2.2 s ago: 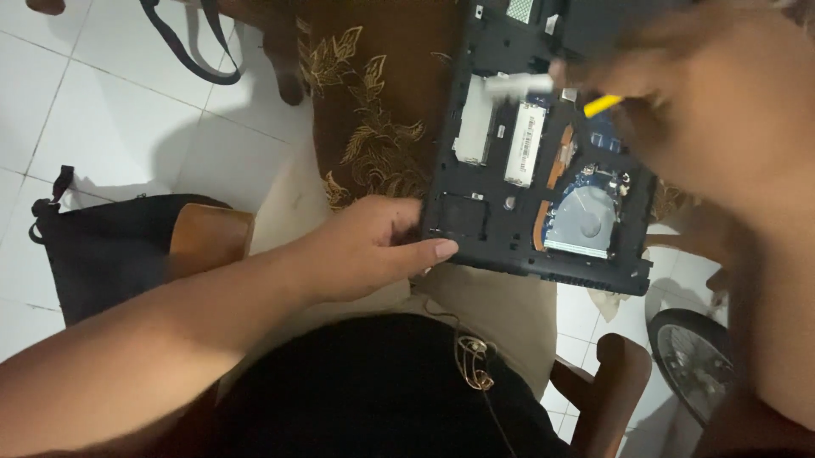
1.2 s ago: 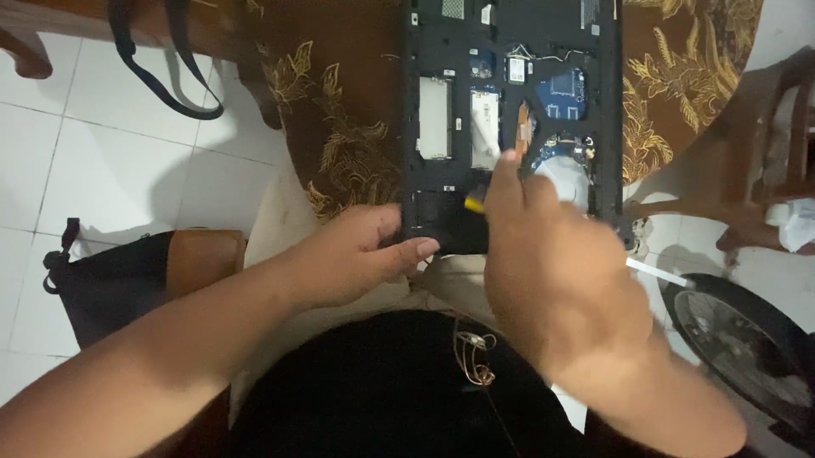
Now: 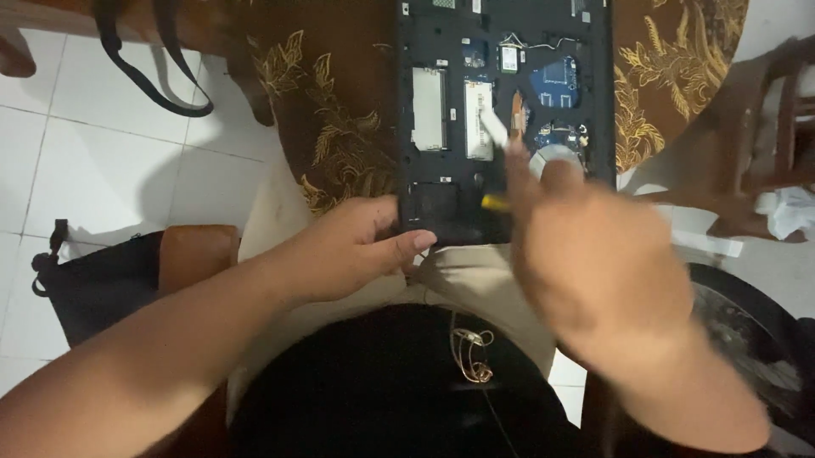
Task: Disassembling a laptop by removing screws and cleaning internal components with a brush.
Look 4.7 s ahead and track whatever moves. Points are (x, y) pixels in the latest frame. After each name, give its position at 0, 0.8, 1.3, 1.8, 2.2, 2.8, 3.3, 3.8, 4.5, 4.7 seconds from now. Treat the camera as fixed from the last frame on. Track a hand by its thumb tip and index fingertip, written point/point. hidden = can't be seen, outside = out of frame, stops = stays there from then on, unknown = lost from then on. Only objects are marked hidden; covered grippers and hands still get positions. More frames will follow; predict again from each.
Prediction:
white toothbrush: (507, 142) (542, 136) (545, 95) (562, 131) (566, 87) (555, 72) (585, 120) (627, 107) (633, 107) (646, 135)
yellow and black screwdriver: (499, 204) (616, 145) (601, 130) (578, 178) (577, 131) (599, 111) (630, 159) (644, 148) (666, 148) (680, 170)
left hand: (430, 240)/(429, 249) (424, 240)/(425, 249) (421, 241)/(439, 233) (424, 239)/(430, 247) (421, 238)/(427, 240) (425, 241)/(422, 252) (427, 239)/(432, 247) (420, 236)/(414, 248) (424, 239)/(429, 244) (419, 238)/(422, 245)
right hand: (485, 259)/(487, 159) (542, 139)/(633, 146) (603, 141)/(552, 91) (601, 190)/(573, 129) (589, 156)/(570, 91) (605, 109)/(558, 72) (632, 165)/(588, 120) (671, 156)/(628, 103) (658, 154)/(631, 111) (665, 182)/(643, 130)

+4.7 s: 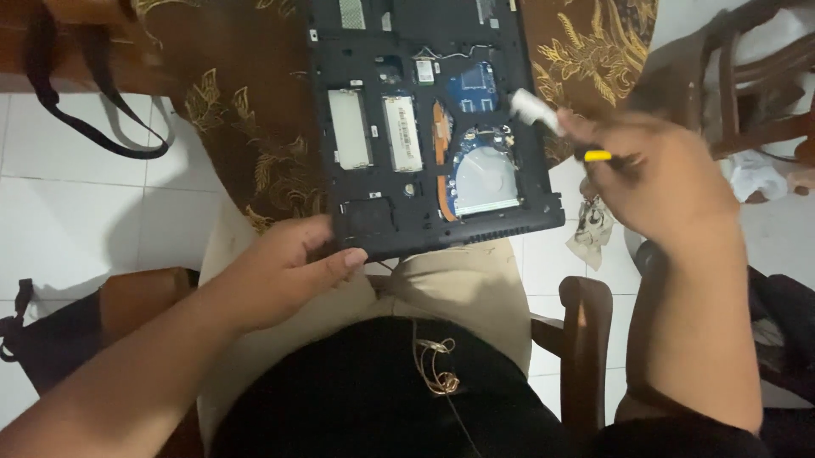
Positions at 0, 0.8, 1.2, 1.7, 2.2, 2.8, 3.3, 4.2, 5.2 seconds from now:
black laptop with open underside: (428, 92) (391, 71) (358, 61) (375, 65) (356, 78) (348, 81) (382, 78) (407, 80) (409, 78)
white toothbrush: (560, 127) (603, 139) (602, 54) (601, 25) (631, 47) (639, 64) stops
yellow and black screwdriver: (601, 155) (633, 163) (613, 71) (601, 47) (592, 112) (553, 132) (561, 188) (583, 202) (597, 217)
left hand: (359, 255)/(368, 261) (255, 178)/(279, 218) (214, 156)/(204, 170) (361, 231)/(341, 187) (286, 183)/(275, 184) (208, 120)/(218, 90) (223, 79)/(247, 62) (280, 82)/(251, 28) outside
right hand: (590, 168)/(562, 121) (621, 169)/(609, 127) (622, 92)/(609, 62) (611, 72)/(613, 36) (585, 116)/(595, 60) (546, 136)/(536, 95) (547, 192)/(561, 164) (552, 189)/(586, 169) (578, 200)/(581, 173)

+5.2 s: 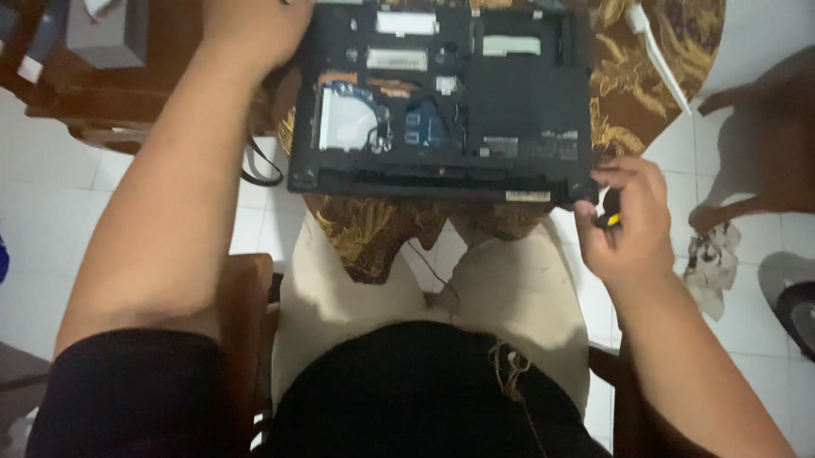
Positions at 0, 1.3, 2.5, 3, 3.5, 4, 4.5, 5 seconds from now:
black laptop with open underside: (443, 104) (437, 111) (435, 111) (436, 120) stops
yellow and black screwdriver: (611, 220) (605, 231) (604, 232) (648, 245) (550, 236) (655, 217) (752, 146) (671, 168)
silver optical drive: hidden outside outside (531, 73) (498, 161) (523, 129) (555, 94) (486, 75)
left hand: outside outside outside (516, 161)/outside (506, 209)/outside (441, 86)/outside (423, 124)/(454, 132) (343, 43)/(321, 23)
right hand: (586, 202)/(596, 178) (587, 209)/(588, 185) (588, 208)/(596, 179) (585, 215)/(624, 127) (466, 253)/(546, 34) (607, 163)/(612, 77) (679, 92)/(696, 36) (575, 139)/(591, 87)

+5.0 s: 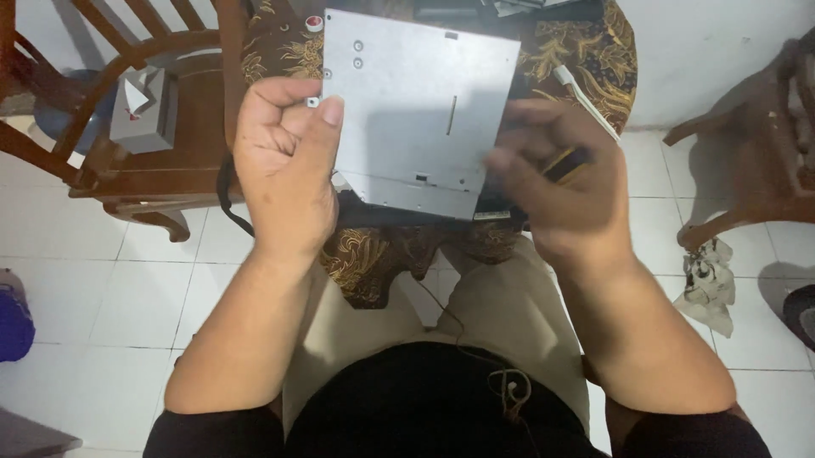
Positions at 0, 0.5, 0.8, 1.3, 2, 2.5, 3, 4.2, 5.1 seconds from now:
yellow and black screwdriver: (564, 165) (542, 169) (543, 174) (529, 216) (526, 212) (533, 224) (582, 201) (538, 266) (523, 303)
silver optical drive: (418, 114) (429, 118) (421, 120) (392, 128) (406, 158) (422, 168) (439, 143) (416, 160) (428, 166)
left hand: (332, 106)/(318, 96) (328, 117)/(327, 118) (316, 117)/(315, 100) (326, 98)/(299, 82) (328, 104)/(317, 96) (354, 117)/(338, 111) (343, 160)/(368, 60) (428, 201)/(384, 107) (459, 218)/(400, 110)
right hand: (495, 153)/(503, 119) (487, 153)/(493, 138) (485, 161)/(501, 160) (457, 202)/(476, 141) (460, 195)/(459, 173) (479, 216)/(468, 124) (520, 198)/(563, 144) (504, 207)/(496, 200) (498, 228)/(493, 226)

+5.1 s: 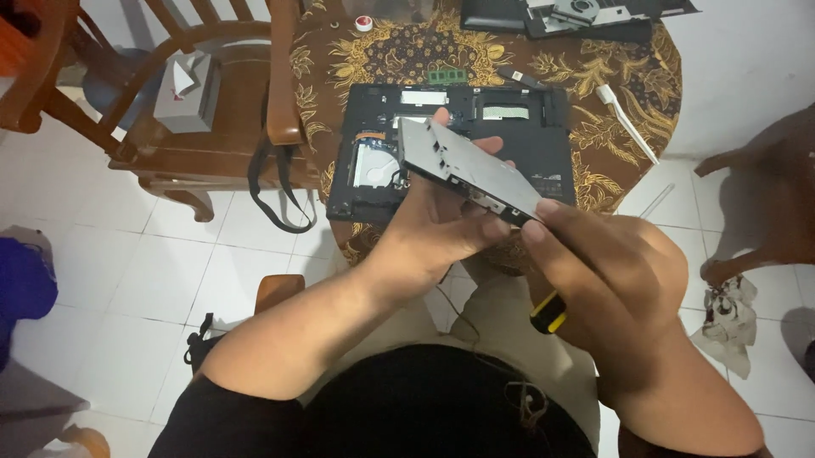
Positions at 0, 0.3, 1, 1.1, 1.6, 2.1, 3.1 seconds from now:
yellow and black screwdriver: (551, 313) (553, 322) (580, 252) (587, 254) (587, 264) (533, 310) (595, 226)
silver optical drive: (469, 169) (466, 172) (452, 152) (453, 152) (461, 168) (446, 168) (468, 165)
left hand: (496, 222)/(444, 112) (498, 235)/(447, 114) (470, 192)/(401, 79) (467, 196)/(425, 90) (485, 240)/(427, 86) (481, 244)/(404, 79) (378, 148)/(471, 132)
right hand: (532, 237)/(529, 234) (539, 240)/(527, 236) (516, 215)/(525, 192) (513, 221)/(520, 195) (511, 239)/(508, 214) (513, 246)/(490, 212) (520, 235)/(578, 119)

